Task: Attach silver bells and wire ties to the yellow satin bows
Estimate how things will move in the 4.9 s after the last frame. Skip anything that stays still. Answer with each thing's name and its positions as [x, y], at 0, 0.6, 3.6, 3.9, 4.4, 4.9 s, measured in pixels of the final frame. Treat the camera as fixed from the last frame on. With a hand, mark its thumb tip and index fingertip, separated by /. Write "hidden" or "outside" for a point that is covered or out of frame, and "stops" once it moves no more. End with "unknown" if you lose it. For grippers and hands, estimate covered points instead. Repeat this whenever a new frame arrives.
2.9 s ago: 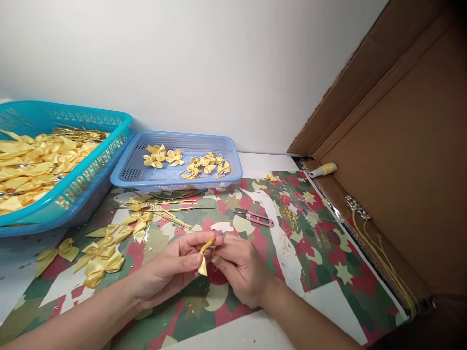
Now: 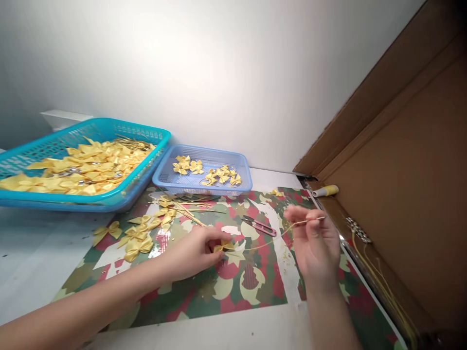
small silver bell: hidden hidden [245, 227] [224, 232] stops
pink thread snips: [259, 226] [259, 226] [259, 226] [259, 226] [256, 225] [248, 234]
left hand: [227, 254]/[236, 244] [158, 244]/[163, 215] [244, 222]/[245, 231] [228, 227]/[225, 238] [226, 228]/[221, 239] [224, 231]/[222, 237]
right hand: [308, 219]/[302, 222] [244, 230]/[241, 228] [252, 218]/[247, 215] [240, 232]/[237, 226] [256, 226]/[259, 226] [244, 236]/[243, 233]

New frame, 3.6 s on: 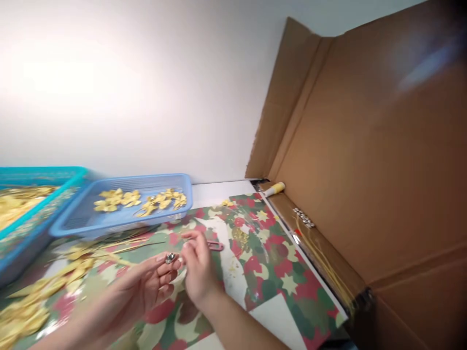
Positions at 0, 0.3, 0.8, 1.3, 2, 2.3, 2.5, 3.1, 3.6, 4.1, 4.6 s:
small silver bell: [170, 259] [147, 273] [146, 275] [151, 275] [148, 277] [148, 278] [150, 281] [148, 279] [153, 291] hidden hidden
pink thread snips: [212, 246] [212, 246] [214, 247] [197, 265] [193, 278] [190, 282] [188, 286] [181, 294] [192, 284] [183, 307] [182, 292]
left hand: [165, 253]/[173, 262] [149, 265]/[152, 278] [144, 268]/[148, 281] [145, 271]/[151, 277] [146, 271]/[148, 282] [152, 278]/[143, 286] [154, 280]/[146, 288] [155, 279]/[146, 287] [151, 301]/[145, 300] [146, 310]/[157, 290] [151, 305]/[155, 295]
right hand: [183, 244]/[179, 242] [170, 265]/[168, 258] [204, 248]/[207, 247] [171, 269]/[172, 265] [173, 279]/[168, 272] [172, 278]/[167, 274] [169, 279]/[165, 277] [164, 282]/[158, 280] [140, 298]/[186, 280] [161, 299]/[151, 309] [139, 321]/[169, 296]

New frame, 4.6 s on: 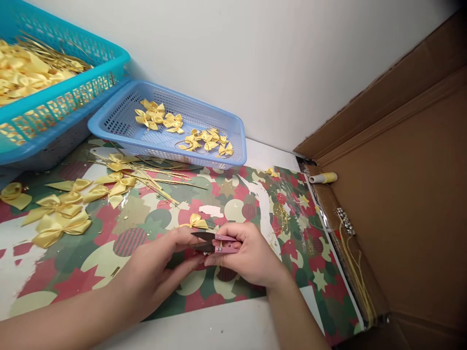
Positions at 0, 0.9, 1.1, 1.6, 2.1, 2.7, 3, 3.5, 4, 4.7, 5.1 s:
small silver bell: hidden hidden hidden [205, 250] [206, 260] [205, 255] [202, 243] [204, 244] [205, 242] [204, 234] [204, 233]
pink thread snips: [216, 243] [218, 252] [214, 249] [232, 236] [242, 232] [235, 256] [237, 252] [239, 245] [233, 254] [242, 241] [255, 211]
left hand: [199, 255]/[206, 247] [191, 254]/[207, 255] [192, 252]/[208, 253] [197, 252]/[201, 250] [194, 260]/[204, 267] [197, 255]/[209, 259] [197, 243]/[199, 246] [202, 249]/[203, 244] [203, 247]/[204, 242] [203, 243]/[200, 232] [202, 240]/[197, 230]
right hand: [195, 275]/[220, 254] [216, 254]/[213, 262] [214, 257]/[215, 259] [205, 261]/[227, 249] [213, 248]/[223, 251] [202, 262]/[207, 269] [196, 259]/[207, 257] [201, 246]/[205, 249] [223, 240]/[208, 255] [207, 243]/[219, 249] [235, 210]/[237, 217]

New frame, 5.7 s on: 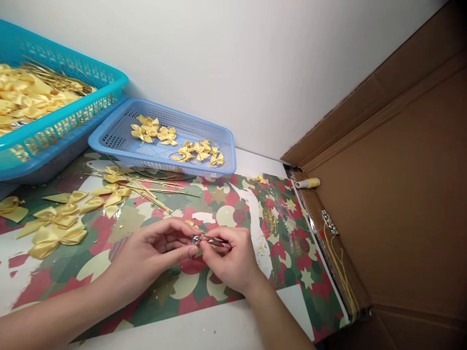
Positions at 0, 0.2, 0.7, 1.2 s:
left hand: [199, 245]/[195, 238] [199, 248]/[196, 238] [197, 246]/[195, 239] [200, 248]/[204, 246]

